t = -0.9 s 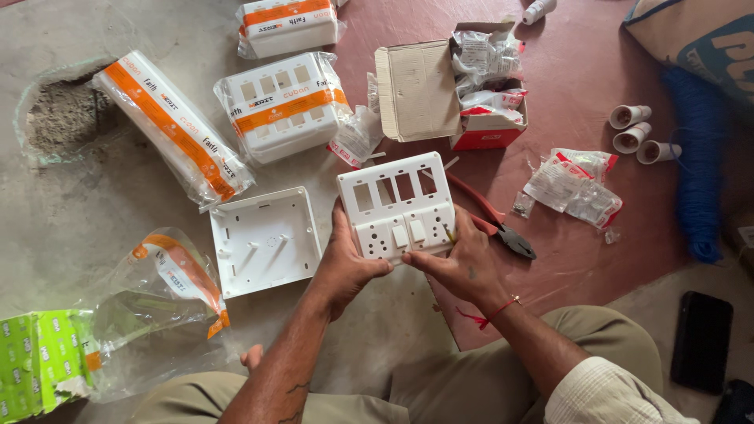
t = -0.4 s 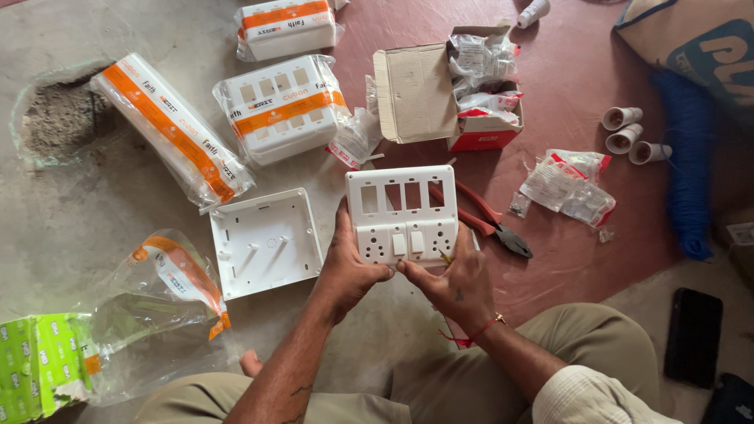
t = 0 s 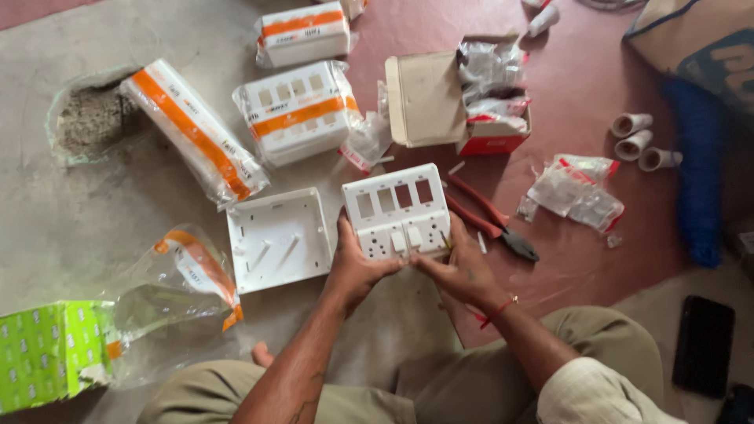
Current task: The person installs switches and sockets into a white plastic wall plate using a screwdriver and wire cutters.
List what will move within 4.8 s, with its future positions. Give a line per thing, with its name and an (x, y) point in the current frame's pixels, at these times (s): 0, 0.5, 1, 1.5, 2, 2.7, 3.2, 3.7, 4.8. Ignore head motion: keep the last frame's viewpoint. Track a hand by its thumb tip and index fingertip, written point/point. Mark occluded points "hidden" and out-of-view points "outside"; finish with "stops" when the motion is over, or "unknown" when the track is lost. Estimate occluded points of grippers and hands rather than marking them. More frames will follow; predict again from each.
white plastic switch plate: (397, 213) (384, 208) (404, 212) (374, 202) stops
small yellow screwdriver: (447, 241) (429, 243) (452, 232) hidden hidden hidden hidden hidden hidden
left hand: (399, 267)/(351, 199) (395, 251)/(334, 191) (409, 254)/(357, 194) (390, 236)/(341, 186) (302, 179)/(373, 166) (298, 190)/(379, 178) (302, 186)/(380, 177) (297, 190)/(365, 185) (300, 189)/(361, 188)
right hand: (413, 257)/(428, 211) (404, 252)/(423, 215) (423, 218)/(420, 226) (416, 242)/(421, 226) (422, 237)/(428, 239) (434, 235)/(437, 240) (434, 236)/(440, 241) (435, 251)/(430, 241) (432, 249)/(428, 241)

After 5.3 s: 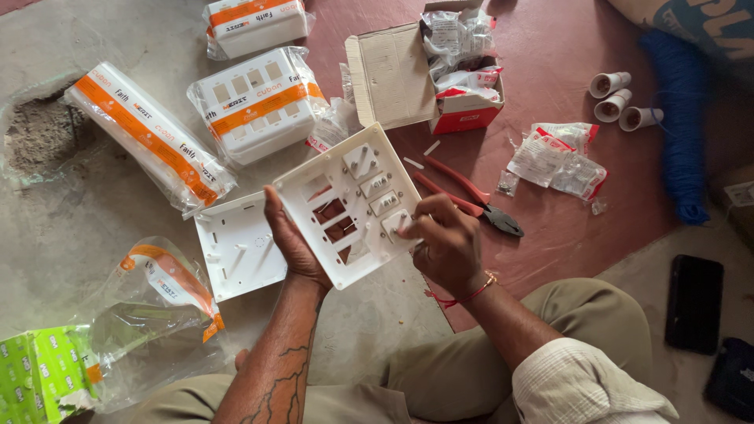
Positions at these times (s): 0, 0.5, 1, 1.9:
white plastic switch plate: (349, 205) (372, 171) (360, 188) (360, 207)
left hand: (268, 193)/(331, 178) (332, 187)/(323, 174) (351, 196)/(335, 196) (352, 209)/(353, 197)
right hand: (413, 228)/(407, 230) (417, 205)/(413, 195) (409, 205)/(406, 201) (411, 236)/(404, 216)

